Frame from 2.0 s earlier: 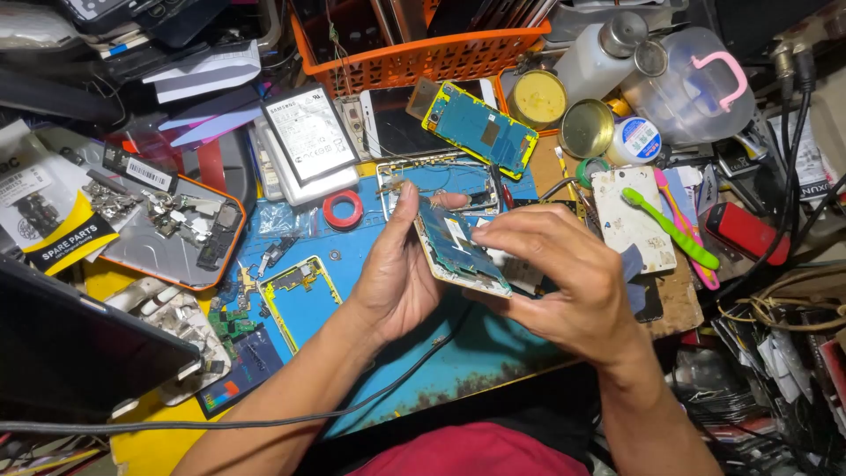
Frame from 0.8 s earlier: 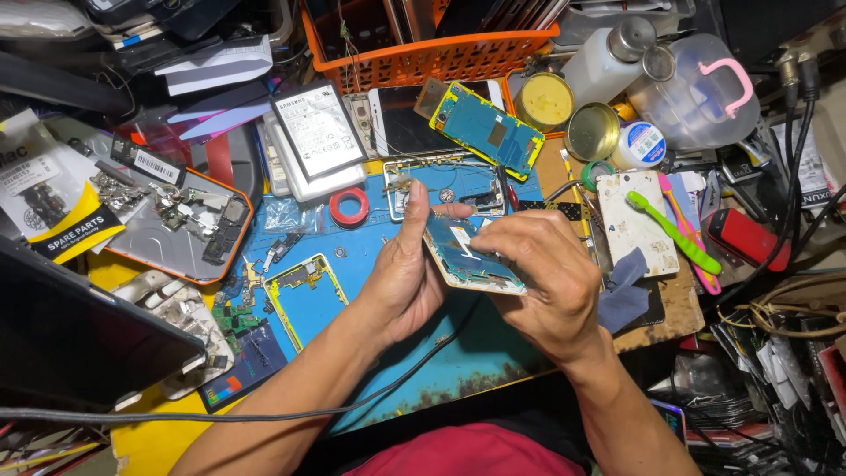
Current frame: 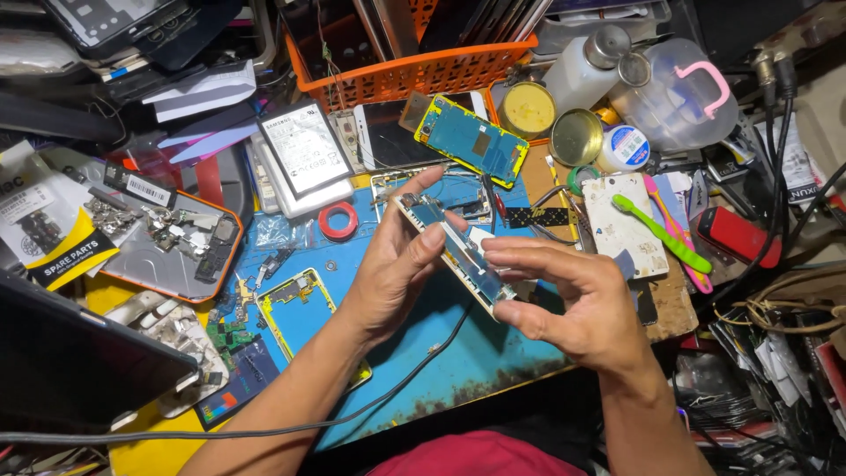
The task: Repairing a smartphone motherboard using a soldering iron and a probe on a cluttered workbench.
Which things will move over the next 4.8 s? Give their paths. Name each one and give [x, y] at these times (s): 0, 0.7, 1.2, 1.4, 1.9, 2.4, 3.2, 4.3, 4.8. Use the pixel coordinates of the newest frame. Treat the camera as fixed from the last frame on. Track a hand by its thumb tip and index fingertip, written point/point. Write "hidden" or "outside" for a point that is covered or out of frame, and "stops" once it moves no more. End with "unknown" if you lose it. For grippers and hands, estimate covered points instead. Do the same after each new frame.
white phone display frame: [452, 259] [461, 267] [462, 265] [463, 264] [464, 266] [460, 263] [451, 250] [449, 245] [430, 264]
teal phone motherboard: [459, 255] [468, 259] [471, 259] [469, 258] [468, 260] [465, 256] [509, 225] [532, 231] [499, 238]
left hand: [440, 229]/[437, 173] [460, 249]/[444, 173] [447, 236]/[441, 181] [448, 236]/[440, 181] [454, 237]/[449, 188] [454, 241]/[447, 185] [475, 255]/[462, 214] [450, 245]/[469, 221] [386, 205]/[442, 179]
right hand: [497, 309]/[492, 261] [513, 299]/[502, 266] [512, 297]/[497, 267] [510, 298]/[496, 268] [508, 302]/[496, 276] [496, 326]/[488, 283] [550, 255]/[539, 238] [568, 296]/[548, 248] [545, 301]/[527, 257]

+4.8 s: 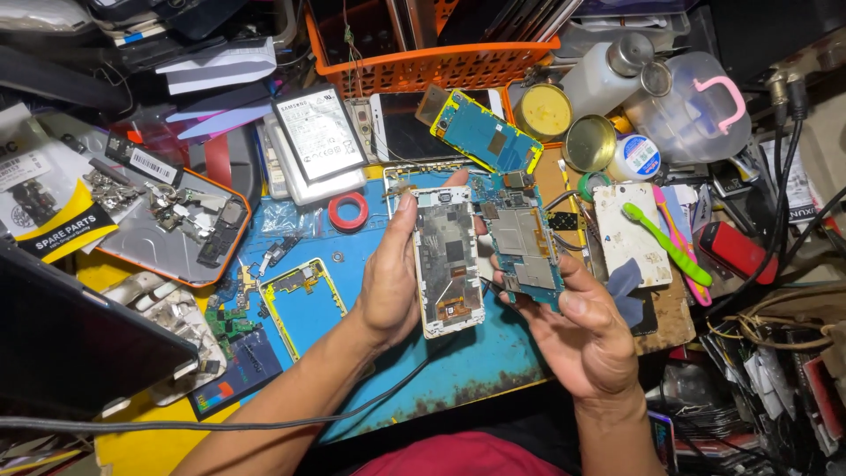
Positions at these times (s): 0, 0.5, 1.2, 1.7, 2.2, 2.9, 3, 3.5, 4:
white phone display frame: [448, 260] [480, 263] [493, 258] [496, 258] [492, 258] [519, 292] [519, 292] [508, 290] [502, 282]
teal phone motherboard: [520, 238] [493, 250] [504, 252] [502, 254] [496, 255] [524, 298] [522, 296] [512, 293] [503, 282]
left hand: [410, 197]/[463, 175] [460, 232]/[500, 193] [461, 244]/[501, 189] [480, 243]/[493, 196] [469, 234]/[492, 215] [493, 278]/[523, 272] [511, 288]/[529, 270] [505, 279]/[517, 273] [509, 272]/[508, 281]
right hand: [563, 304]/[548, 259] [509, 322]/[512, 273] [510, 329]/[516, 286] [495, 314]/[511, 279] [488, 312]/[506, 278] [548, 257]/[549, 242] [542, 258]/[544, 243] [533, 263]/[534, 247] [524, 290]/[523, 278]

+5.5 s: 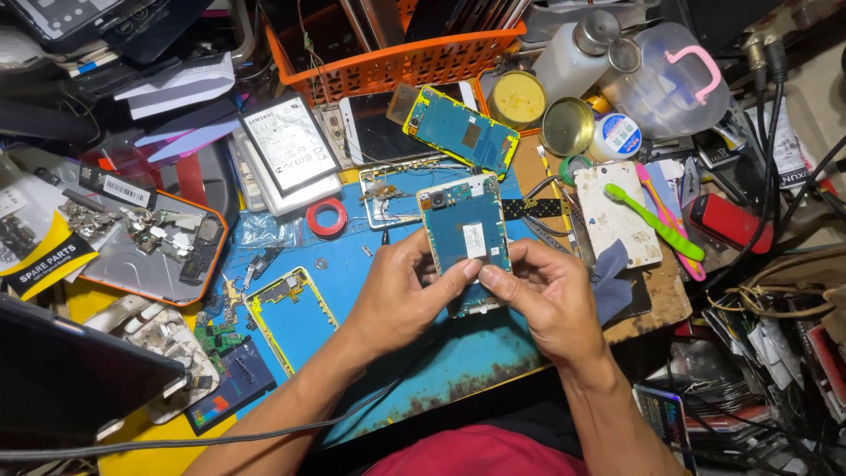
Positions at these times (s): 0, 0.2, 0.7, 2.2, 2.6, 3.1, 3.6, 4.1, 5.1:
white phone display frame: [467, 245] [472, 250] [453, 244] [447, 243] [453, 250] [453, 250] [456, 247] [448, 228] [397, 199]
teal phone motherboard: [468, 242] [474, 246] [457, 238] [452, 236] [458, 244] [457, 244] [457, 244] [449, 226] [398, 196]
left hand: [476, 260]/[471, 255] [459, 245]/[479, 225] [439, 216]/[459, 210] [441, 219]/[447, 206] [456, 234]/[447, 208] [461, 253]/[461, 191] [458, 248]/[460, 256] [446, 234]/[449, 250] [341, 183]/[423, 167]
right hand: [483, 268]/[483, 269] [487, 268]/[479, 268] [462, 278]/[493, 242] [512, 278]/[499, 260] [502, 268]/[496, 268] [510, 260]/[501, 253] [496, 260]/[495, 248] [486, 266]/[486, 238] [517, 285]/[522, 249]

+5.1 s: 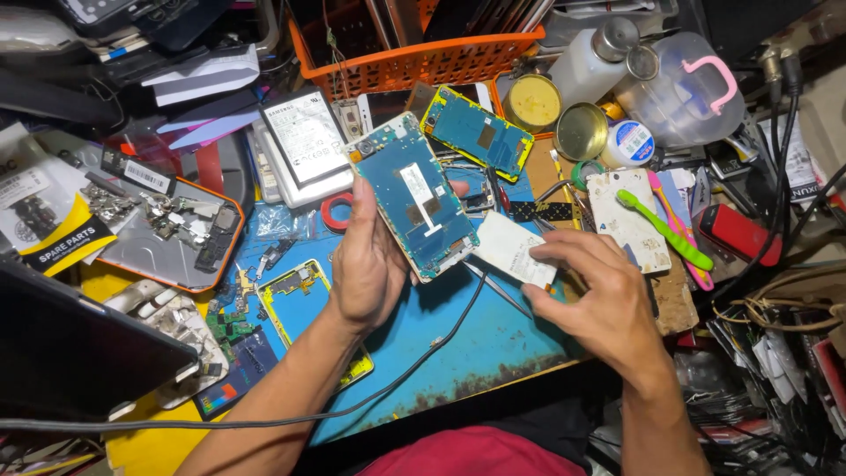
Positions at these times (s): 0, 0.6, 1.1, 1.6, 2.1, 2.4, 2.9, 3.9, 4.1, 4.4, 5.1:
white phone display frame: [412, 197] [457, 229] [458, 235] [457, 230] [440, 241] [437, 242] [439, 240] stops
teal phone motherboard: [414, 194] [456, 225] [458, 231] [456, 226] [440, 239] [437, 239] [440, 238] stops
white Sony phone battery: [513, 250] [473, 226] [473, 226] [466, 227] [448, 226] stops
left hand: [359, 179]/[439, 166] [425, 217]/[479, 214] [437, 230]/[478, 187] [441, 234]/[473, 191] [438, 230]/[463, 197] [439, 229]/[460, 202] [443, 223]/[461, 202] [444, 225]/[463, 200] [441, 222]/[462, 203] [446, 224]/[461, 205] [428, 214]/[451, 200]
right hand: [525, 288]/[532, 252] [483, 280]/[499, 236] [480, 281]/[494, 237] [478, 298]/[484, 242] [485, 291]/[488, 266] [490, 297]/[500, 284] [490, 291]/[497, 280] [495, 290]/[502, 278] [492, 290]/[502, 280] stops

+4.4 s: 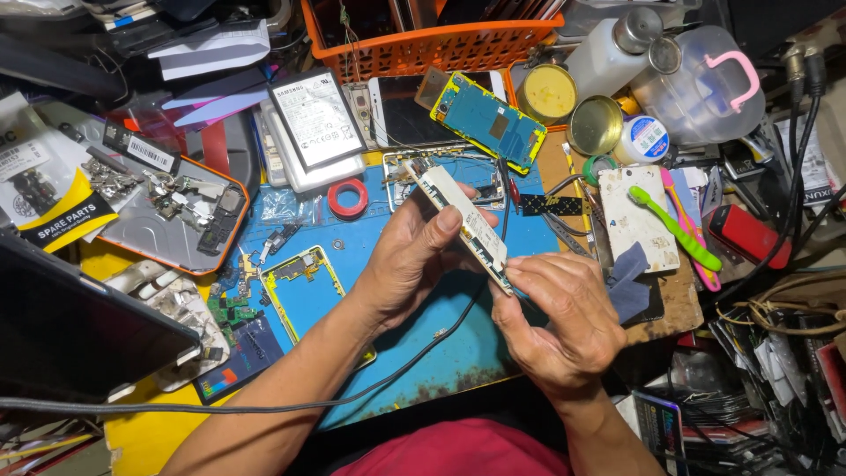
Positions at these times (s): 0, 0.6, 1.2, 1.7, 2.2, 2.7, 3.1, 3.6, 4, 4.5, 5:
white phone display frame: [457, 230] [454, 229] [442, 233] [432, 236] [434, 238] [446, 243] [451, 242] [451, 243] [424, 243] [410, 228] [422, 241]
teal phone motherboard: [459, 229] [455, 226] [445, 231] [433, 235] [437, 236] [449, 241] [453, 242] [453, 243] [425, 240] [409, 224] [425, 238]
white Sony phone battery: [465, 217] [462, 216] [449, 224] [435, 225] [438, 225] [451, 230] [446, 232] [438, 234] [433, 236] [413, 226] [433, 235]
thin metal probe tool: hidden hidden [488, 260] [509, 286] [576, 297] [558, 291] [553, 304] [550, 308] [582, 309] [596, 310] [543, 315]
left hand: [456, 214]/[470, 195] [439, 203]/[461, 189] [438, 212]/[451, 186] [413, 187]/[449, 172] [422, 193]/[450, 186] [438, 203]/[452, 199] [438, 203]/[455, 204] [444, 204]/[448, 206] [391, 169]/[467, 187] [351, 162]/[469, 162] [397, 181]/[470, 181]
right hand: [500, 281]/[509, 276] [497, 282]/[507, 276] [462, 303]/[482, 287] [499, 293]/[506, 267] [577, 318]/[587, 317] [494, 274]/[504, 259] [492, 282]/[504, 270] [491, 282]/[503, 270] [527, 285]/[544, 275] [544, 286]/[559, 275] [467, 289]/[485, 280]

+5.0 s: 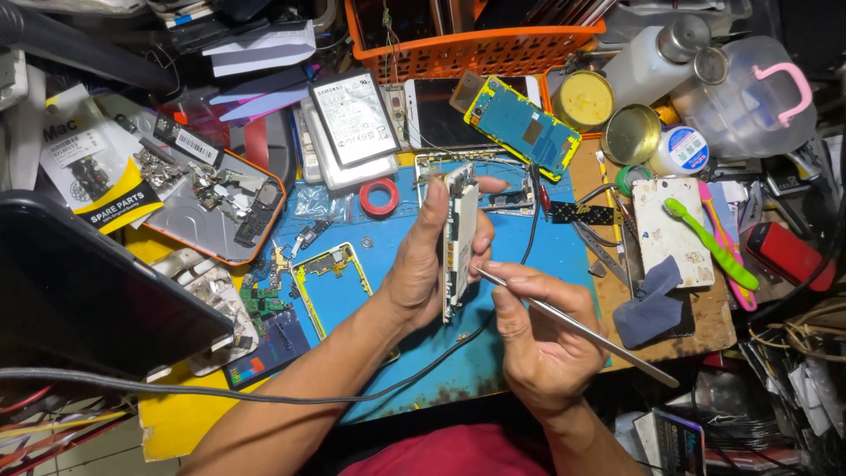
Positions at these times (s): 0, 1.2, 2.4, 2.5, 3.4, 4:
teal phone motherboard: [457, 242] [473, 247] stops
left hand: [434, 184]/[504, 187] [463, 204]/[483, 208] [468, 206]/[483, 208] [468, 204]/[483, 206] [475, 204]/[476, 207] [473, 204]/[473, 210]
right hand: [499, 295]/[517, 287] [493, 286]/[507, 277] [492, 288]/[506, 281] [493, 286]/[507, 280] [494, 281]/[507, 274] [494, 279]/[505, 272]

